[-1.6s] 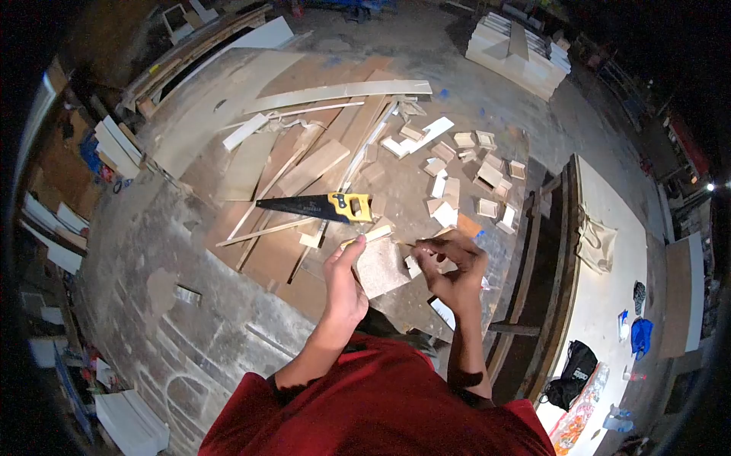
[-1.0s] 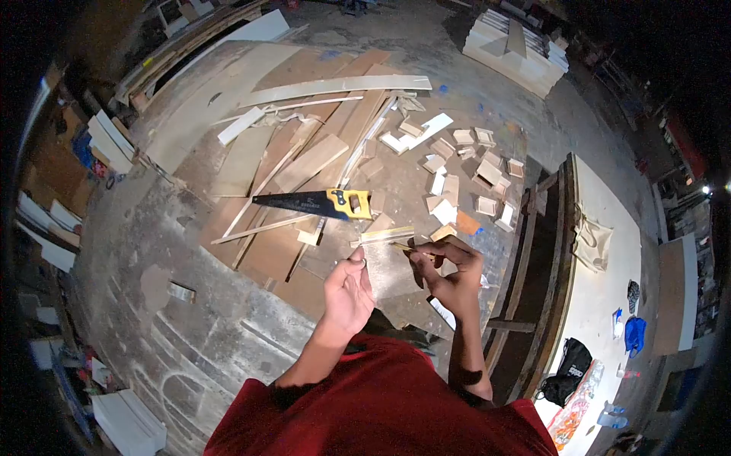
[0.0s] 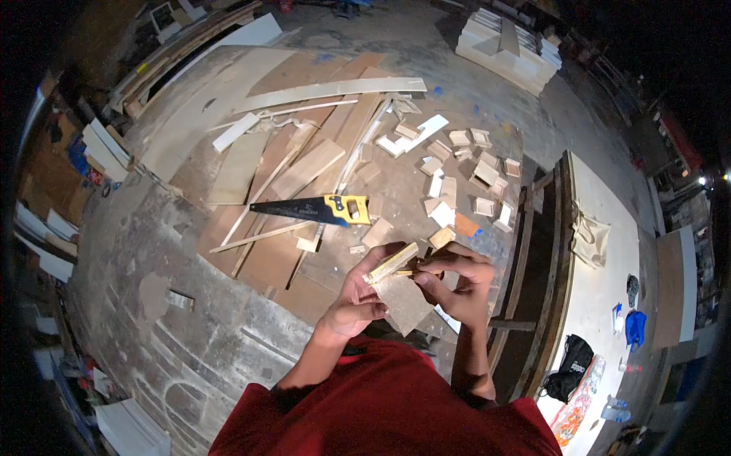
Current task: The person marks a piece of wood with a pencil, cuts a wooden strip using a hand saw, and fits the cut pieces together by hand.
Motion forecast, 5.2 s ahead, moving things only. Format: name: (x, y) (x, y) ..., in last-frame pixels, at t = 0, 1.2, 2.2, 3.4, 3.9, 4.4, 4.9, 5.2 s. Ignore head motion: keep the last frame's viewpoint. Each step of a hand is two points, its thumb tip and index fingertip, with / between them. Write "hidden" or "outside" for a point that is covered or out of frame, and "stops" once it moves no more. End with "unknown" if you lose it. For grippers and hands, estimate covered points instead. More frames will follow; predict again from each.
pencil: (413, 274) (397, 296) (386, 283) (406, 292) stops
small square wooden panel with edge strip: (401, 292) (364, 296) (351, 283) (364, 279) (364, 279) (370, 283) stops
left hand: (384, 311)/(399, 244) (359, 318)/(346, 255) (344, 281)/(337, 270) (313, 289)/(316, 290) (353, 299)/(356, 298) (357, 300)/(361, 292) (360, 296)/(356, 287) (366, 302)/(354, 295)
right hand: (418, 274)/(424, 266) (398, 290)/(390, 298) (379, 284)/(382, 293) (381, 291)/(383, 288) (378, 296)/(380, 281) (380, 307)/(382, 295) (375, 307)/(376, 293) (378, 300)/(386, 284)

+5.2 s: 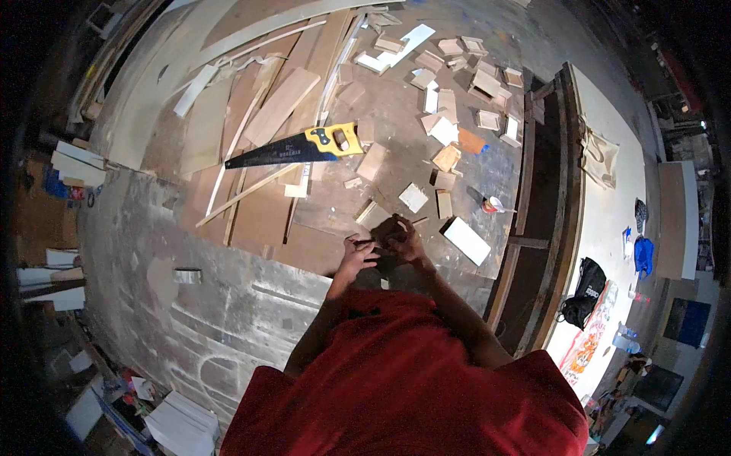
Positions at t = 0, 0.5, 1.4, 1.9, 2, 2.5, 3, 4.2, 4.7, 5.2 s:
hand saw with yellow handle: (303, 147) (303, 147) (300, 148) (372, 130) (388, 138) (399, 146) (396, 145) (390, 146) stops
pencil: (418, 221) (418, 221) (418, 221) (418, 221) (418, 221) (418, 221) (418, 221) (400, 223) (395, 224) (393, 221)
long thin wooden strip: (247, 192) (247, 192) (246, 201) (280, 223) (303, 226) (366, 245) (379, 253) (363, 255) (362, 254) (369, 249)
left hand: (373, 243)/(358, 235) (325, 218)/(328, 219) (260, 192)/(259, 184) (278, 223)/(277, 221) (302, 231)/(300, 230) (374, 239)/(373, 236) (382, 248)/(381, 247) (370, 247)/(369, 245) (369, 246)/(368, 246) (386, 233)/(376, 237)
right hand: (385, 239)/(391, 218) (396, 235)/(404, 214) (335, 135)/(342, 148) (415, 151)/(410, 160) (427, 159)/(421, 166) (436, 164)/(430, 167) (434, 159)/(429, 161) (395, 224)/(399, 217) (383, 226)/(401, 210) (384, 225)/(398, 213)

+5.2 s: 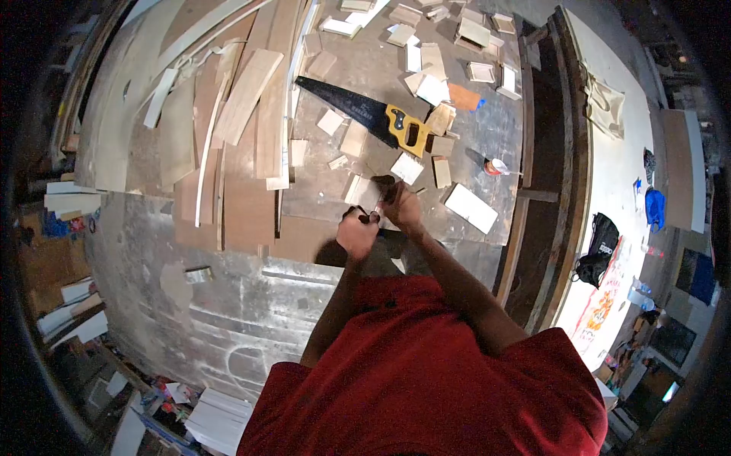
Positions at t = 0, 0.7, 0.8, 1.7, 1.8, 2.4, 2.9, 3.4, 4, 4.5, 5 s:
hand saw with yellow handle: (371, 116) (371, 116) (371, 116) (371, 116) (371, 116) (371, 116) (370, 114) (369, 118) (373, 116) (693, 221) (592, 229)
pencil: (387, 197) (390, 191) (389, 191) (408, 203) (413, 205) (415, 195) stops
long thin wooden strip: (364, 233) (367, 231) (366, 232) (371, 241) (365, 247) (309, 280) (306, 282) (316, 271) (355, 262) (487, 255) (498, 238)
left hand: (380, 214)/(370, 219) (376, 215)/(368, 218) (374, 214)/(367, 217) (385, 225)/(382, 226) (380, 229)/(379, 231) (315, 261)/(315, 260) (317, 256)/(319, 256) (333, 244)/(332, 242) (381, 235)/(378, 233) (518, 243)/(515, 240) (522, 234)/(520, 230)
right hand: (378, 203)/(392, 187) (381, 191)/(387, 184) (381, 190)/(387, 182) (400, 203)/(405, 199) (404, 207)/(408, 201) (380, 179)/(358, 196) (417, 127)/(424, 111) (403, 133)/(415, 125) (413, 124)/(413, 127) (667, 273)/(667, 262) (591, 252)/(591, 247)

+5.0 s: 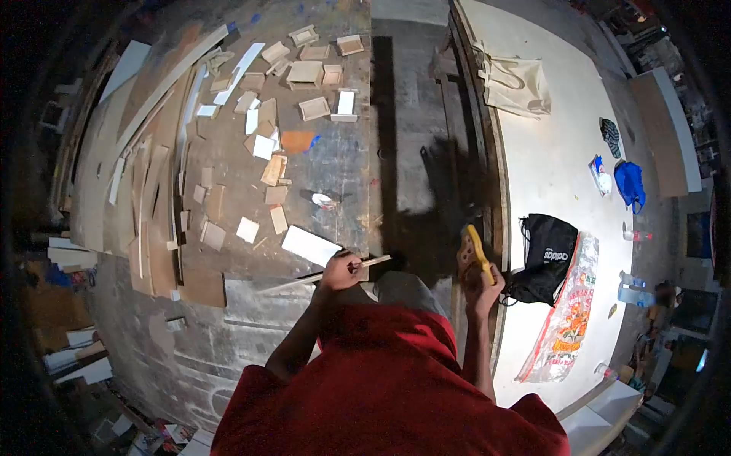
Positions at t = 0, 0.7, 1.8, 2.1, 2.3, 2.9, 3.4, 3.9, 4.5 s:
hand saw with yellow handle: (469, 243) (420, 240) (403, 243) (416, 255) (414, 254) (374, 272) (367, 270) (367, 269) (372, 266)
long thin wooden strip: (327, 275) (342, 270) (331, 257) stops
right hand: (476, 272)/(481, 265) (416, 248)/(418, 246) (399, 256)/(407, 258) (421, 255)/(419, 265) (425, 268)/(419, 276) (379, 289)/(377, 293) (364, 295)/(367, 295) (361, 294)/(366, 295) (368, 288)/(370, 289)

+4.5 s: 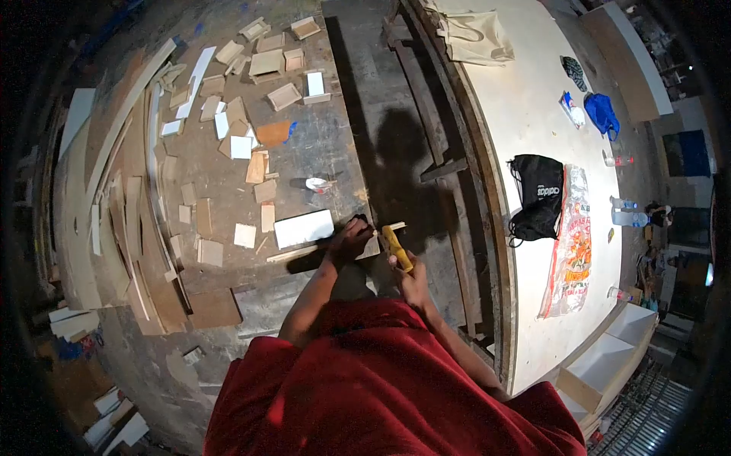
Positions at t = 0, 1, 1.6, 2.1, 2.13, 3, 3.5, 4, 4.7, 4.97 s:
left hand: (368, 237)/(371, 233) (367, 236)/(371, 231) (362, 211)/(357, 202) (358, 208)/(350, 198) stops

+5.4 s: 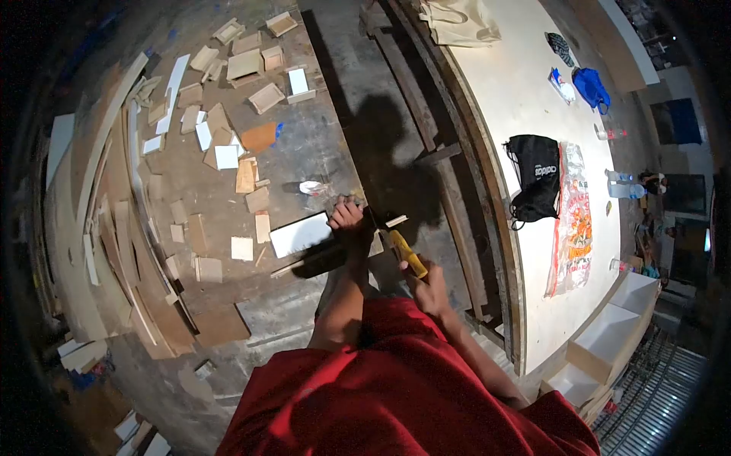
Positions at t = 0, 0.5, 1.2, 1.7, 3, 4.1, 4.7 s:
hand saw with yellow handle: (396, 238) (388, 231) (389, 238) (392, 237) (388, 231) (414, 226) (391, 227)
right hand: (402, 263)/(404, 263) (397, 257)/(396, 255) (392, 264)/(394, 258) (396, 263)/(397, 260) (398, 253)/(398, 254) (419, 245)/(418, 249) (394, 248)/(394, 247)

